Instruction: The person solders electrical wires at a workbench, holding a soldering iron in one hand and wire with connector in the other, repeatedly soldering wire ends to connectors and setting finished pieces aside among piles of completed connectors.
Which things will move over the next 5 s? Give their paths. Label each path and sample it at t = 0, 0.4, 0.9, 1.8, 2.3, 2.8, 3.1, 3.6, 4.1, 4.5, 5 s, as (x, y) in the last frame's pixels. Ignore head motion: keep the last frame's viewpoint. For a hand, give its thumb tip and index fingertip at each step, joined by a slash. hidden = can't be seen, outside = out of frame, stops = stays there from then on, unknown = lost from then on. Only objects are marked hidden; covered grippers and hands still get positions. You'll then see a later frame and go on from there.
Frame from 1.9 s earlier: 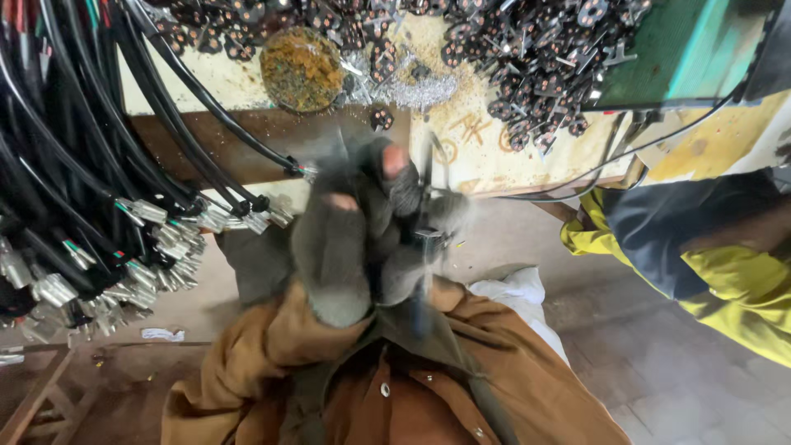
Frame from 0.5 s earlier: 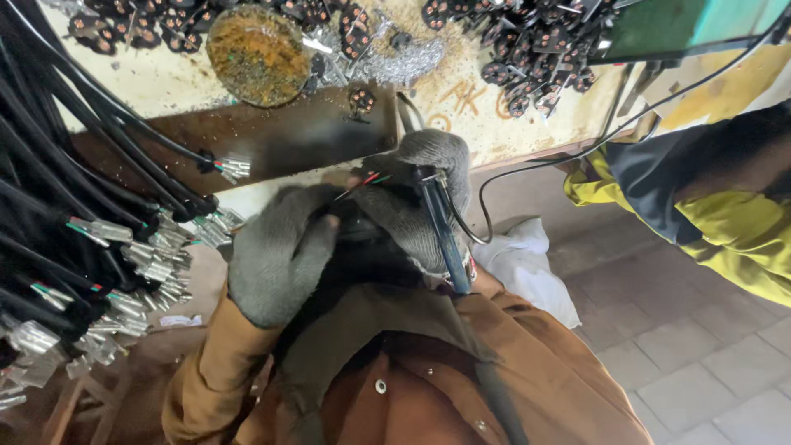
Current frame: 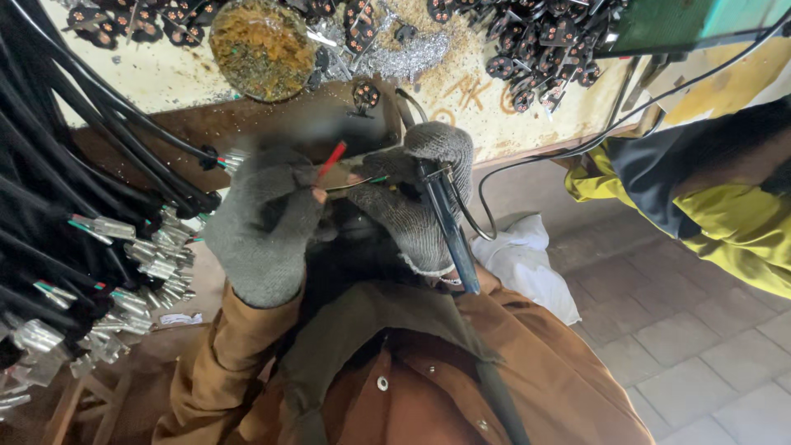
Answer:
blue-handled soldering iron: (439, 198) (444, 203) (440, 210) (452, 191) (457, 173) (448, 191) (449, 185) (432, 173) (448, 208) (420, 199) (412, 213)
black cable with red and green wires: (319, 183) (346, 185) (321, 194) (356, 188) (355, 167) (351, 176) (300, 164) (233, 136) (332, 137) (335, 135) (341, 137)
round black connector: (366, 95) (366, 95) (366, 95) (366, 95) (366, 95) (366, 95) (366, 95) (366, 95) (338, 121) stops
left hand: (319, 194)/(313, 174) (347, 204)/(346, 187) (327, 200)/(304, 180) (345, 198)/(338, 193) (346, 170)/(343, 162) (346, 185)/(339, 177) (303, 153)/(289, 144) (248, 116)/(240, 114) (328, 139)/(330, 129) (329, 136)/(325, 126) (328, 175)/(339, 144)
right hand: (348, 198)/(373, 175) (364, 200)/(373, 176) (360, 192)/(367, 181) (372, 189)/(404, 172) (370, 169)/(391, 144) (370, 178)/(384, 155) (383, 139)/(392, 117) (371, 144)/(379, 100) (407, 185)/(406, 166) (385, 191)/(390, 171) (382, 192)/(386, 188)

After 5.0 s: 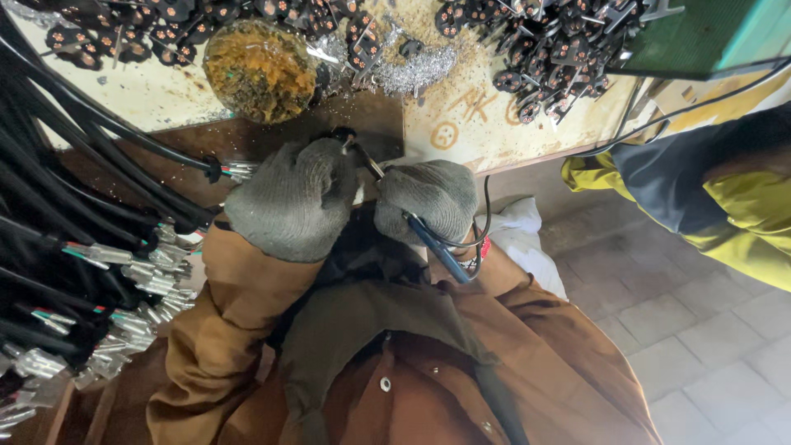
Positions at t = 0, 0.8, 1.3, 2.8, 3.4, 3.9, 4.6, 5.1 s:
blue-handled soldering iron: (413, 220) (412, 220) (410, 216) (426, 187) (408, 240) (433, 220) (439, 185) (447, 187)
black cable with red and green wires: (342, 148) (346, 148) (345, 146) hidden (361, 157) (335, 164) (347, 180) (353, 180)
round black connector: (344, 137) (346, 139) (346, 137) hidden (368, 155) (338, 146) (339, 146) (350, 154)
left hand: (329, 187)/(341, 156) (339, 175)/(336, 163) (344, 171)/(330, 166) (362, 173)/(348, 171) (362, 169)/(350, 160) (340, 204)/(345, 179) (338, 191)/(338, 179) (347, 190)/(348, 180)
right hand: (383, 198)/(388, 195) (384, 210)/(388, 206) (378, 206)/(379, 192) (404, 146)/(405, 123) (377, 207)/(380, 201) (370, 195)/(385, 181) (366, 180)/(375, 167) (384, 179)/(386, 158)

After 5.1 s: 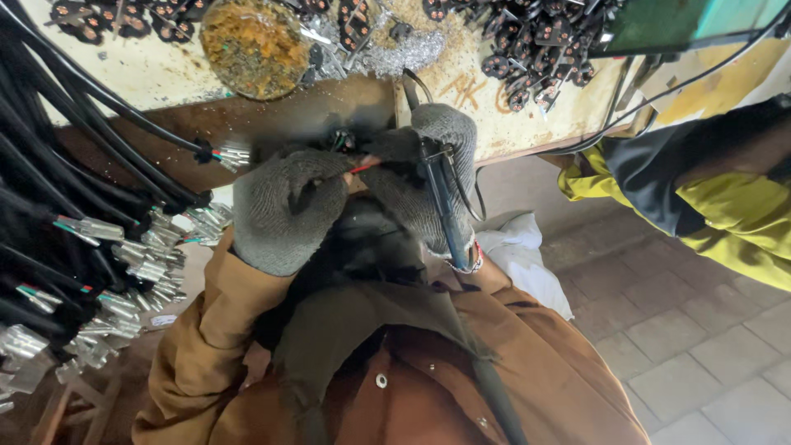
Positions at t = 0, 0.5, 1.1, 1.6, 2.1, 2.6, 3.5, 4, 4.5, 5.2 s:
blue-handled soldering iron: (440, 179) (427, 200) (473, 172) (401, 179) (397, 186) (405, 167) (415, 221) (419, 213) (405, 219) (531, 202)
black cable with red and green wires: (346, 172) (340, 163) (200, 117) (336, 145) (341, 145) (339, 136) (340, 143) (341, 143) (339, 145) (333, 145)
round black connector: (342, 140) (331, 130) (166, 54) (344, 138) (346, 138) (345, 127) (344, 139) (343, 134) (344, 137) (335, 134)
left hand: (340, 179)/(341, 170) (323, 165)/(317, 150) (229, 106)/(224, 100) (330, 179)/(327, 162) (332, 158)/(328, 142) (334, 153)/(327, 135) (330, 181)/(340, 145) (338, 155)/(330, 134) (333, 191)/(331, 155) (330, 154)/(322, 141)
right hand: (377, 173)/(379, 151) (396, 154)/(393, 144) (425, 131)/(439, 126) (366, 170)/(379, 144) (363, 178)/(381, 147) (353, 174)/(378, 126) (385, 222)/(390, 198) (384, 193)/(391, 177) (380, 213)/(379, 193) (505, 189)/(469, 170)

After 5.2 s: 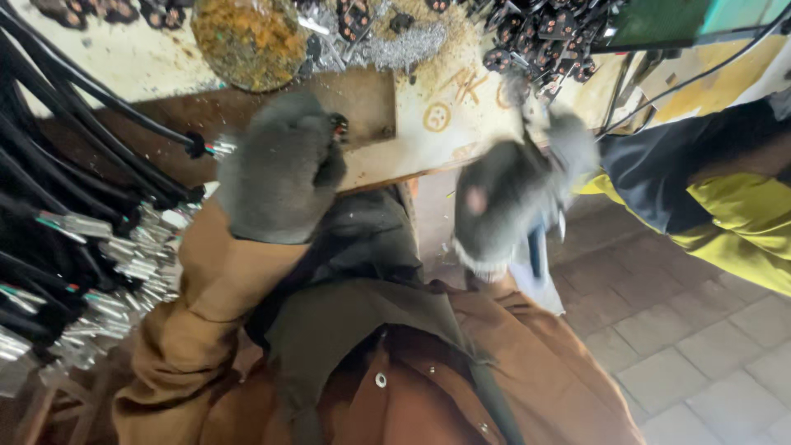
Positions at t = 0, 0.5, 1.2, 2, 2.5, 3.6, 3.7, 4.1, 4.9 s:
blue-handled soldering iron: (538, 198) (422, 130) (412, 158) (454, 202) (400, 181) (458, 139) (458, 139) (463, 133) (469, 217)
black cable with red and green wires: (335, 136) (314, 138) (312, 133) (324, 136) hidden hidden hidden hidden hidden
round black connector: (337, 125) (315, 126) (313, 121) (327, 129) hidden hidden hidden hidden hidden
black cable with red and green wires: (99, 90) (99, 90) (99, 90) (99, 90) (99, 90) hidden hidden hidden (361, 225)
left hand: (332, 146)/(324, 131) (311, 148)/(306, 130) (309, 153)/(297, 146) (322, 151)/(312, 134) (345, 177)/(335, 149) (209, 110)/(93, 48) (137, 108)/(24, 77) (57, 118)/(38, 137) (357, 262)/(347, 228)
right hand: (511, 184)/(475, 164) (375, 76)/(398, 64) (382, 140)/(393, 121) (406, 164)/(411, 143) (388, 142)/(378, 133) (418, 112)/(451, 93) (420, 107)/(454, 90) (431, 102)/(463, 84) (416, 181)/(403, 161)

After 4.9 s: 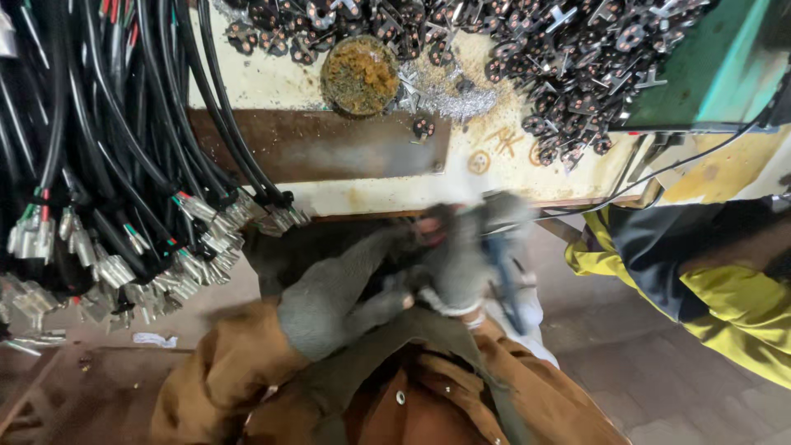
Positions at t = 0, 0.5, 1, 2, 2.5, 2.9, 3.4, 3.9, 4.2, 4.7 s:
blue-handled soldering iron: (497, 253) (482, 228) (474, 228) (498, 226) (471, 234) (481, 226) (471, 211) (467, 222) (452, 244) (436, 253)
black cable with red and green wires: (402, 247) (351, 209) (384, 218) (387, 226) (398, 222) (378, 191) (344, 151) (380, 163) (382, 167) (387, 167)
round black connector: (423, 127) (423, 127) (423, 127) (423, 127) (423, 127) (423, 127) (423, 127) (395, 153) stops
left hand: (389, 284)/(382, 254) (337, 220)/(340, 210) (374, 225)/(373, 207) (379, 231)/(377, 219) (389, 227)/(387, 221) (372, 188)/(363, 181) (349, 144)/(334, 133) (373, 177)/(373, 164) (378, 182)/(374, 170) (387, 192)/(378, 178)
right hand: (454, 216)/(443, 200) (454, 216)/(464, 195) (403, 215)/(436, 189) (446, 194)/(473, 182) (402, 221)/(427, 206) (428, 180)/(455, 176) (424, 181)/(441, 141) (408, 223)/(431, 193) (419, 221)/(428, 205) (410, 238)/(415, 221)

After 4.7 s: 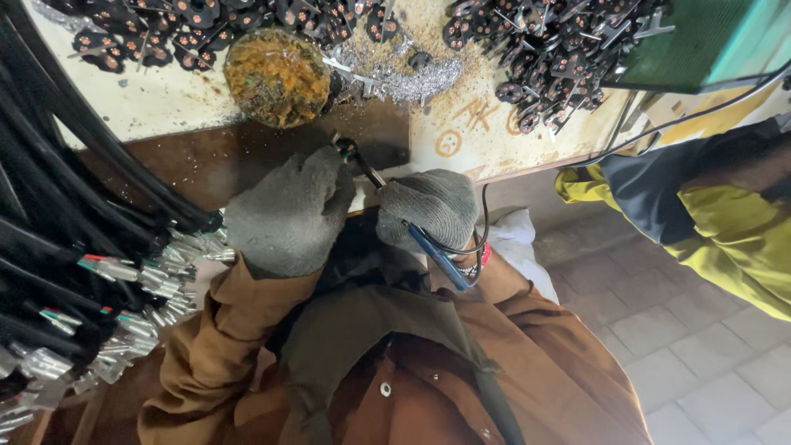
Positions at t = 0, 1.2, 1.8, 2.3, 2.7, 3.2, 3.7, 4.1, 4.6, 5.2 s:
blue-handled soldering iron: (413, 229) (409, 237) (418, 225) (415, 225) (472, 219) (500, 251) (433, 175) (420, 216) (441, 197) (441, 192)
black cable with red and green wires: (341, 156) (345, 156) (344, 155) (348, 152) (343, 152) (349, 160) (336, 176) (326, 189) (347, 180) (350, 173)
round black connector: (345, 148) (348, 148) (348, 150) (350, 147) (348, 148) (355, 159) (342, 160) (331, 160) (332, 135) (337, 138)
left hand: (347, 181)/(333, 168) (350, 173)/(341, 156) (347, 169)/(338, 158) (347, 173)/(336, 164) (346, 166)/(331, 165) (355, 168)/(342, 174) (363, 179)/(337, 172) (321, 172)/(317, 159) (338, 190)/(339, 173) (337, 182)/(337, 175)
right hand: (384, 214)/(386, 198) (382, 217)/(378, 202) (384, 209)/(388, 185) (385, 219)/(382, 200) (428, 188)/(427, 177) (430, 184)/(424, 189) (366, 154)/(396, 139) (373, 198)/(391, 174) (362, 183)/(377, 169) (372, 174)/(369, 154)

